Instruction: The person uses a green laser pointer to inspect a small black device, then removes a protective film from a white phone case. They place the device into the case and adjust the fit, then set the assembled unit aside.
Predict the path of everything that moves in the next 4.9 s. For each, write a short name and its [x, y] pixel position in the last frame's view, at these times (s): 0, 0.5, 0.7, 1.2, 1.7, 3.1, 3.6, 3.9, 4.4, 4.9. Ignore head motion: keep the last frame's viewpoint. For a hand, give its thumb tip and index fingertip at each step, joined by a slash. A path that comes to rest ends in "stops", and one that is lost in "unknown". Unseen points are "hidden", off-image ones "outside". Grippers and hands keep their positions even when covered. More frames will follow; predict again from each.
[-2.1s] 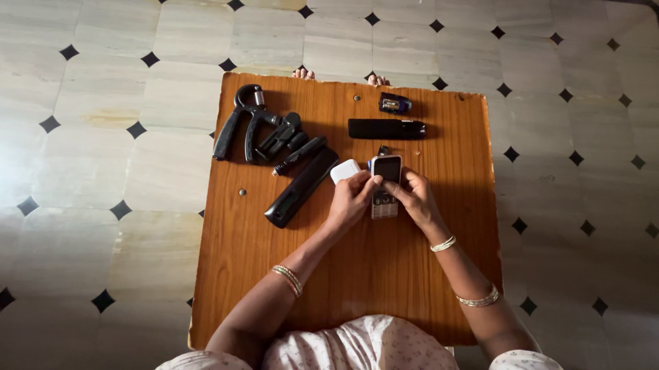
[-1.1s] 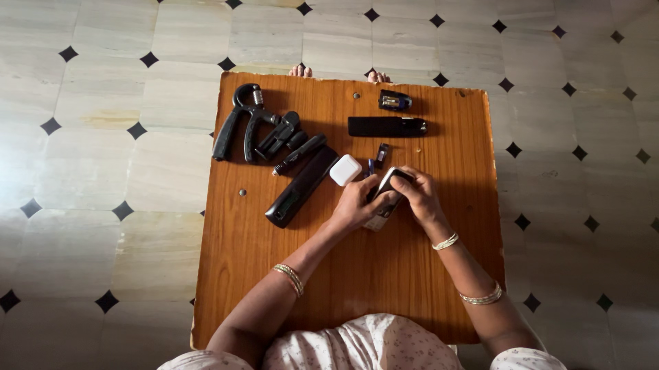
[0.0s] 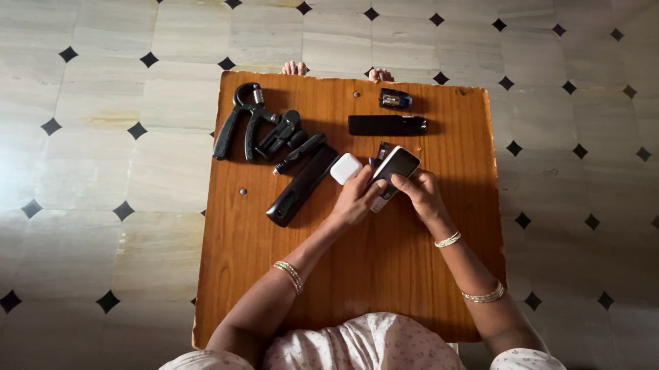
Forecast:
white keypad phone: [391, 179] [389, 193] [392, 194] [395, 187] [398, 188] [397, 191] [389, 186] [389, 186] [388, 182] [381, 177]
left hand: [385, 181]/[379, 179] [382, 180]/[378, 188] [384, 180]/[391, 184] [392, 190]/[394, 174] [394, 188]/[391, 179] [395, 187]/[389, 180] [387, 177]/[382, 177] [385, 179]/[382, 180] [382, 175]/[379, 177] [374, 168]/[373, 167]
right hand: [397, 180]/[392, 177] [404, 177]/[397, 171] [414, 169]/[405, 165] [430, 171]/[406, 151] [397, 175]/[400, 164] [415, 165]/[411, 173] [416, 165]/[408, 170] [416, 165]/[408, 172] [405, 170]/[400, 173] [392, 178]/[394, 184]

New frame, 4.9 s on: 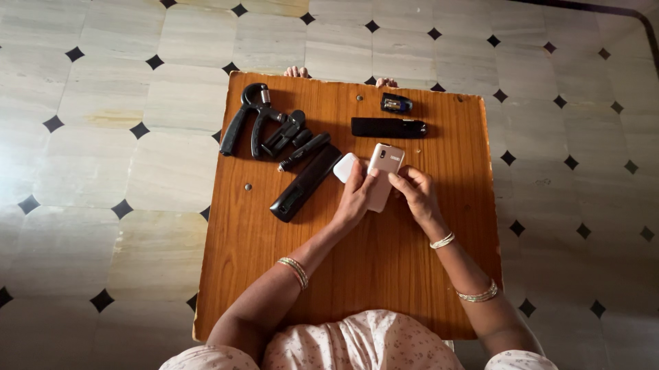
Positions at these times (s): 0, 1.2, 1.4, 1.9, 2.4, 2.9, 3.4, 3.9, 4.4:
white keypad phone: [382, 178] [389, 149] [390, 150] [391, 152] [391, 160] [385, 169] [379, 177] [383, 185] [383, 190]
left hand: [375, 169]/[374, 168] [383, 176]/[380, 159] [385, 178]/[381, 156] [378, 170]/[380, 162] [379, 169]/[377, 169] [376, 167]/[369, 179] [378, 168]/[381, 176] [383, 172]/[378, 191] [379, 168]/[374, 188]
right hand: [392, 178]/[395, 185] [388, 177]/[390, 157] [388, 177]/[392, 157] [391, 176]/[388, 171] [390, 180]/[386, 177] [387, 186]/[382, 179] [385, 195]/[379, 186] stops

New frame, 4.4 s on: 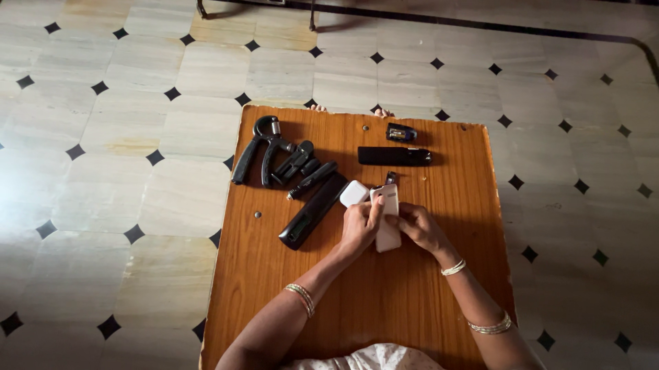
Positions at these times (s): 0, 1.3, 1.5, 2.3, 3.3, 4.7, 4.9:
white keypad phone: [386, 218] [385, 214] [384, 214] [386, 222] [388, 219] [386, 212] [394, 201]
left hand: [382, 197]/[378, 216] [370, 192]/[378, 204] [371, 193]/[379, 197] [372, 189]/[369, 198] [379, 200]/[374, 199] [402, 212]/[370, 177] [406, 212]/[372, 178]
right hand: [391, 220]/[386, 217] [388, 224]/[382, 214] [387, 222]/[382, 213] [388, 228]/[381, 218] [390, 223]/[383, 215] [391, 217]/[390, 214] [397, 206]/[393, 199]

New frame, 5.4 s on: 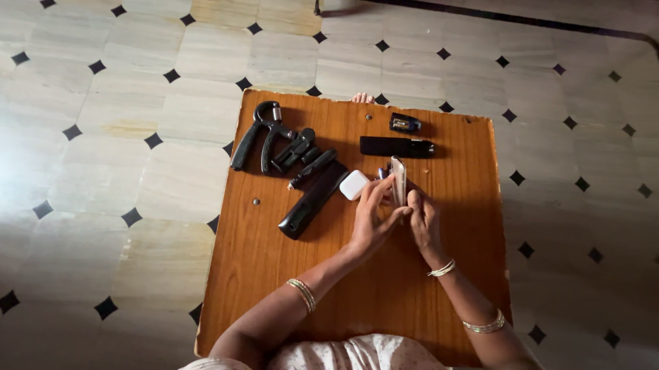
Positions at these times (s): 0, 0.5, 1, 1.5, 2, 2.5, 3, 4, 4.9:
white keypad phone: [399, 188] [399, 197] [401, 194] [470, 178] [461, 175] [462, 157] stops
left hand: [407, 211]/[393, 176] [393, 200]/[393, 185] [398, 198]/[394, 180] [414, 225]/[414, 220] [412, 226]/[413, 221] [415, 225]/[413, 221] [421, 232]/[408, 231] [420, 235]/[404, 234] [426, 248]/[426, 209]
right hand: [410, 194]/[406, 198] [404, 194]/[404, 195] [409, 194]/[408, 196] [474, 174]/[488, 162] [444, 196]/[461, 175] [443, 181]/[448, 169] [387, 190]/[392, 169] [382, 190]/[386, 170] [403, 163]/[408, 140]

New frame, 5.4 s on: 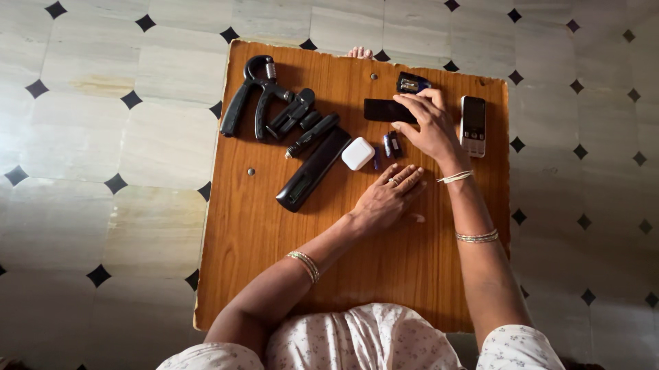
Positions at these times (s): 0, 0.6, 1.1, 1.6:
white square earbud case: [357, 153] [357, 153] [358, 153] [400, 129]
right hand: [394, 126]/[396, 97] [366, 168]/[373, 134] [352, 173]/[358, 135] [390, 147]/[405, 114]

